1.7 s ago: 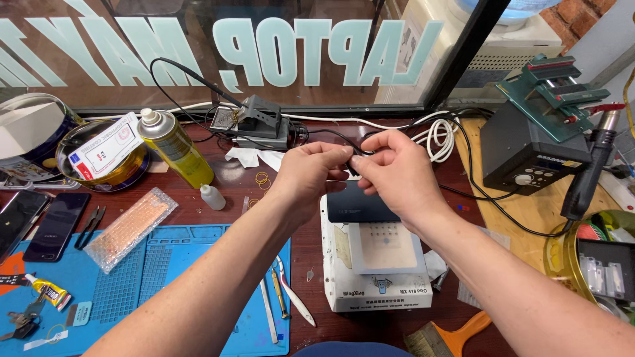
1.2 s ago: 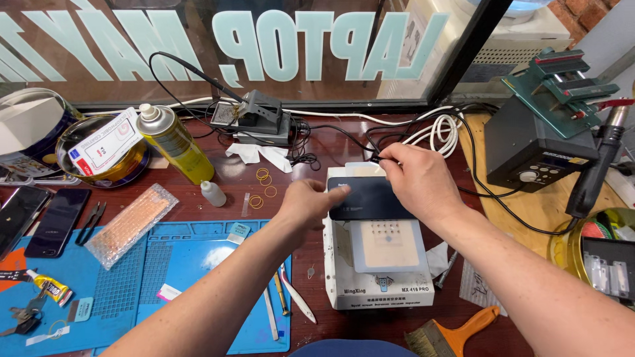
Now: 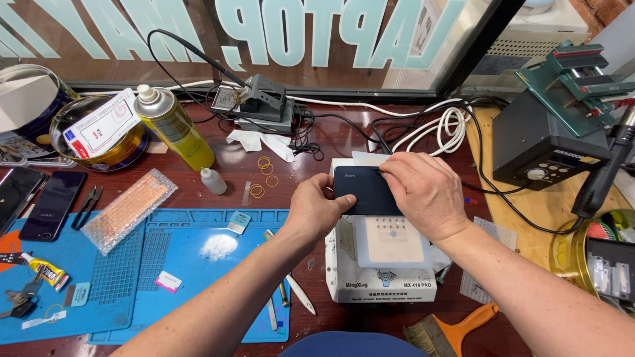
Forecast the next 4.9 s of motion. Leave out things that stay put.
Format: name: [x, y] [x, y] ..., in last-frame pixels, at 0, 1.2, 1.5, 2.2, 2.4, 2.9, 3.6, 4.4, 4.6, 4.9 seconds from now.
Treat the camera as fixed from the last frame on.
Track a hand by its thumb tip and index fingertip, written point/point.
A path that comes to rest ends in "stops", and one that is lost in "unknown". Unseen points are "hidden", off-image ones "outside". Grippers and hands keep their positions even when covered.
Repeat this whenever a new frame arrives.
black razor blade: [382, 172] [351, 171] [351, 171] [350, 167] [349, 169] [346, 164] [348, 164] [424, 162] [443, 162] [450, 143]
right hand: [386, 175]/[386, 169] [358, 175]/[357, 168] [357, 171]/[358, 167] [354, 170]/[355, 168] [352, 173]/[355, 170] [350, 170]/[355, 166] [353, 168]/[357, 164] [428, 130]/[433, 129] [450, 162]/[447, 168] [444, 151]/[436, 155]

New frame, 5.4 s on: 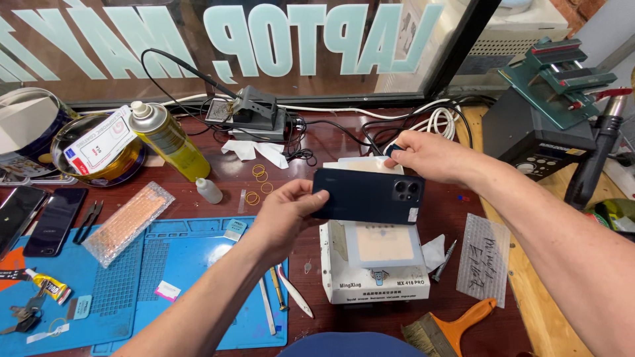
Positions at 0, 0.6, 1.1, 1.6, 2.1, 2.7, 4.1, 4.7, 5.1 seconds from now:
dark blue Redmi smartphone: [367, 196] [360, 208] [363, 178] [363, 201] stops
black razor blade: [394, 150] [406, 148] [422, 140] [404, 170] [391, 177] [382, 179] [357, 183] [355, 182] [357, 177]
left hand: [325, 192]/[326, 193] [349, 178]/[352, 169] [326, 161]/[331, 157] [333, 190]/[337, 185] [334, 191]/[337, 189] stops
right hand: [394, 156]/[397, 161] [408, 153]/[412, 148] [425, 142]/[426, 145] [403, 174]/[399, 173] [390, 181]/[388, 174] [383, 184]/[380, 177] [368, 185]/[364, 178] [364, 186]/[364, 180] [365, 180]/[367, 179]

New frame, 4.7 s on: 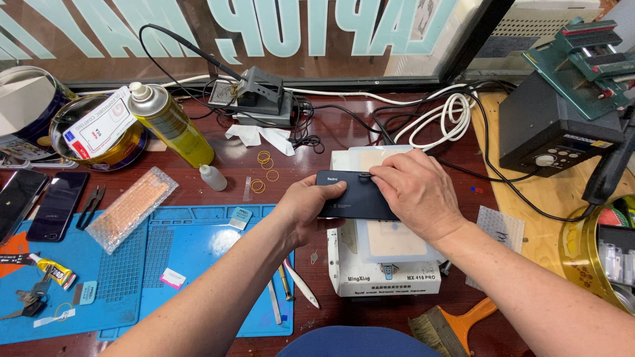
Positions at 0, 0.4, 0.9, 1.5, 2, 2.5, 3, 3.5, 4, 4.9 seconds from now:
black razor blade: [366, 175] [368, 169] [389, 145] [419, 169] [358, 177] [357, 176] [360, 172] [359, 165] [357, 169] [375, 175]
right hand: [376, 180]/[376, 173] [377, 173]/[378, 171] [394, 154]/[396, 149] [426, 174]/[424, 165] [372, 179]/[368, 175] [370, 181]/[367, 174] [365, 174]/[367, 170] [364, 170]/[365, 166] [362, 171]/[365, 168] [382, 179]/[380, 172]

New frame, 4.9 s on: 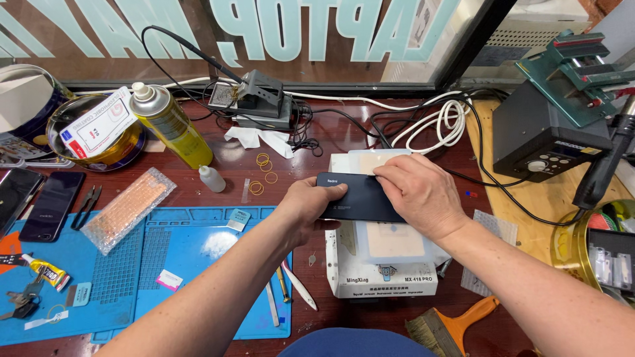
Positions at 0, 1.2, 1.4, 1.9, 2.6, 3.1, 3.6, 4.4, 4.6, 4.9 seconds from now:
dark blue Redmi smartphone: [369, 197] [370, 197] [371, 198] [363, 196] [357, 180] [377, 168] [391, 206] [379, 218] stops
black razor blade: [374, 176] [366, 177] [383, 157] [434, 164] [440, 202] [427, 166] [397, 162] [395, 181] [394, 186] [387, 190]
translucent plastic case with beige insert: [391, 228] [391, 228] [391, 228] [391, 228] [394, 216] [386, 213] stops
left hand: [345, 187]/[344, 187] [345, 187]/[346, 188] [345, 186]/[346, 186] [331, 188]/[336, 189] [321, 190]/[331, 190] [350, 190]/[357, 181] [354, 176]/[359, 170] [344, 178]/[341, 188] [334, 173]/[339, 182] [350, 197]/[347, 207]
right hand: [381, 180]/[380, 173] [374, 181]/[373, 174] [390, 165]/[391, 161] [435, 166]/[428, 171] [435, 204]/[439, 209] [433, 172]/[422, 173] [401, 170]/[399, 172] [401, 187]/[401, 177] [399, 192]/[400, 184] [391, 192]/[396, 189]

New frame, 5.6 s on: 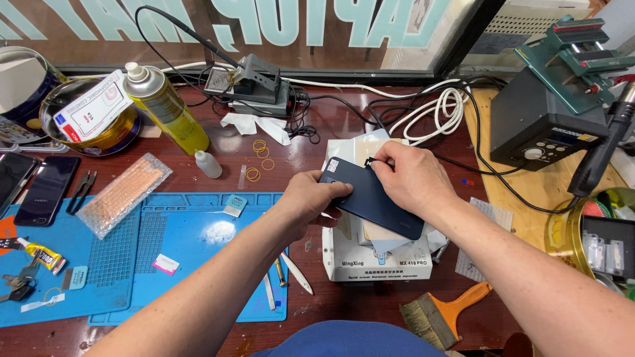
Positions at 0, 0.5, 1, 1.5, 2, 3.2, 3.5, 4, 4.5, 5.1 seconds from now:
small translucent dropper bottle: [208, 165] [208, 165] [208, 165] [208, 165] [208, 165] [208, 165] [201, 159] [372, 165] [420, 213] [420, 212]
left hand: [351, 188]/[345, 191] [351, 188]/[346, 191] [351, 187]/[346, 192] [351, 188]/[344, 193] [350, 188]/[345, 192] [257, 149]/[255, 165] [216, 164]/[202, 161] [378, 163]/[368, 158] [349, 195]/[337, 187] [355, 197]/[340, 190]
right hand: [375, 163]/[380, 164] [373, 172]/[378, 169] [372, 171]/[377, 157] [373, 170]/[378, 170] [373, 170]/[378, 171] [367, 170]/[377, 150] [391, 145]/[396, 133] [369, 180]/[381, 148] [410, 209]/[416, 191] [410, 213]/[416, 198]

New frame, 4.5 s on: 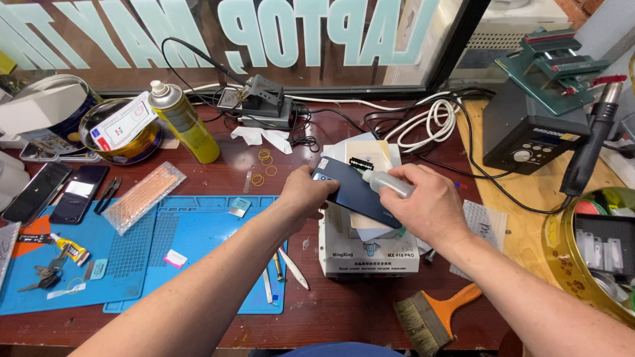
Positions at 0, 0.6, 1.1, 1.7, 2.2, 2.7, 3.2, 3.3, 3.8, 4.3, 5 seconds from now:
dark blue Redmi smartphone: [358, 192] [360, 192] [335, 180] [335, 180] [335, 180] [339, 175] [340, 174] [339, 176] [342, 175] [341, 178] [343, 181]
black razor blade: [361, 164] [361, 164] [361, 164] [361, 164] [362, 163] [354, 161] [355, 159] [354, 160] [356, 158] [378, 156] [371, 164]
small translucent dropper bottle: [390, 184] [389, 183] [327, 159] [223, 157] stops
left hand: [337, 182]/[327, 178] [342, 184]/[330, 180] [331, 152]/[332, 153] [227, 155]/[213, 148] [260, 177]/[252, 176] [333, 175]/[326, 170] [333, 175]/[326, 169] stops
right hand: [386, 187]/[393, 173] [387, 192]/[394, 180] [336, 176]/[341, 154] [365, 171]/[373, 148] [356, 164]/[361, 158] [349, 160]/[354, 159] [350, 160]/[357, 160] [350, 160]/[357, 160] [351, 160]/[358, 159] [371, 157]/[374, 147] [363, 164]/[368, 160]

